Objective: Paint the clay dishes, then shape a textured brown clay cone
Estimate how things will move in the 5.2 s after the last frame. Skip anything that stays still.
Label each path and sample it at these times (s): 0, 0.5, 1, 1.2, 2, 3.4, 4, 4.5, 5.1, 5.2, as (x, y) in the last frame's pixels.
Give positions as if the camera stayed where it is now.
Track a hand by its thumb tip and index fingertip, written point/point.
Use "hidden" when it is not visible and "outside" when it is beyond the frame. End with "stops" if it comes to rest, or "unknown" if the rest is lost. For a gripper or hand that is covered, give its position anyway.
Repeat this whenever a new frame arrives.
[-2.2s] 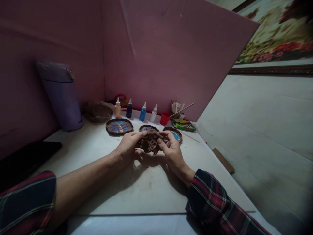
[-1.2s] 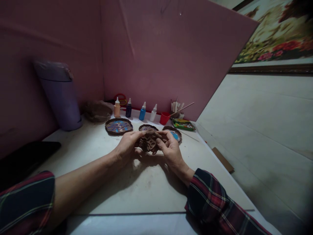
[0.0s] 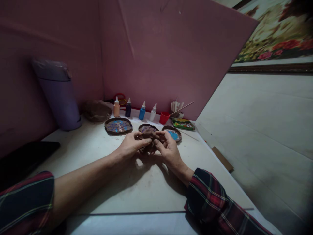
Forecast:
left hand: (153, 140)/(148, 138) (151, 137)/(148, 137) (152, 144)/(148, 138) (153, 145)/(148, 138) (152, 147)/(147, 138) (147, 132)/(149, 137) (150, 136)/(147, 136) (150, 133)/(149, 136) (149, 140)/(147, 138) (149, 137)/(148, 137)

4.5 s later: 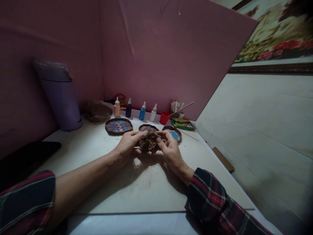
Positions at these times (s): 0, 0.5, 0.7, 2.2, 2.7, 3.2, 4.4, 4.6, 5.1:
left hand: (150, 133)/(150, 136) (150, 140)/(147, 138) (149, 138)/(148, 137) (151, 142)/(147, 138) (150, 139)/(148, 136) (150, 145)/(147, 138) (147, 135)/(147, 137) (146, 130)/(149, 135) (150, 134)/(147, 136)

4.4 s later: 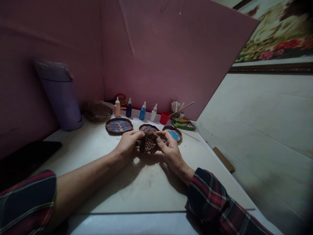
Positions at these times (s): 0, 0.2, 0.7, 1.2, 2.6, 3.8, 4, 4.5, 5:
left hand: (147, 135)/(147, 137) (147, 130)/(150, 135) (150, 134)/(148, 136) (148, 131)/(149, 135) (151, 138)/(148, 137) (149, 136)/(148, 136) (153, 141)/(149, 137) stops

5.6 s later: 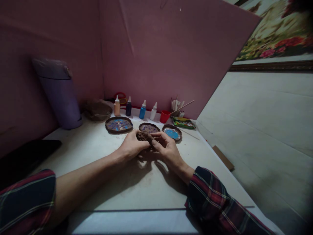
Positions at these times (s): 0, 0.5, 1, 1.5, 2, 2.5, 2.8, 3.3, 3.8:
left hand: (149, 144)/(148, 136) (146, 136)/(147, 137) (148, 130)/(147, 134) (146, 132)/(145, 135) (148, 133)/(146, 136) (150, 131)/(148, 136) (149, 136)/(147, 137) (151, 133)/(147, 138) (149, 133)/(147, 137)

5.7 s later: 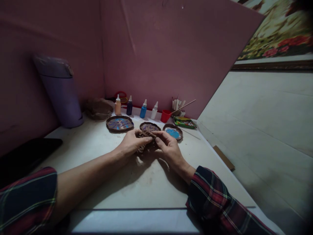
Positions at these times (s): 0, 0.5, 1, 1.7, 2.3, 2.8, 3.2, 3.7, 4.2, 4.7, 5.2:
textured brown clay cone: (147, 141) (151, 142) (153, 144) stops
left hand: (154, 138)/(149, 136) (149, 133)/(151, 134) (151, 135)/(155, 136) (150, 136)/(156, 136) (149, 136)/(155, 135) (150, 137)/(156, 136) (150, 136)/(156, 137) (150, 136)/(156, 136) (151, 136)/(157, 135) stops
right hand: (155, 137)/(152, 134) (158, 134)/(159, 133) (160, 132)/(161, 136) (160, 137)/(161, 135) (160, 133)/(160, 135) (159, 137)/(161, 136) (161, 131)/(160, 136) (160, 136)/(162, 136) (160, 133)/(161, 137) (158, 136)/(160, 137) (159, 133)/(161, 138)

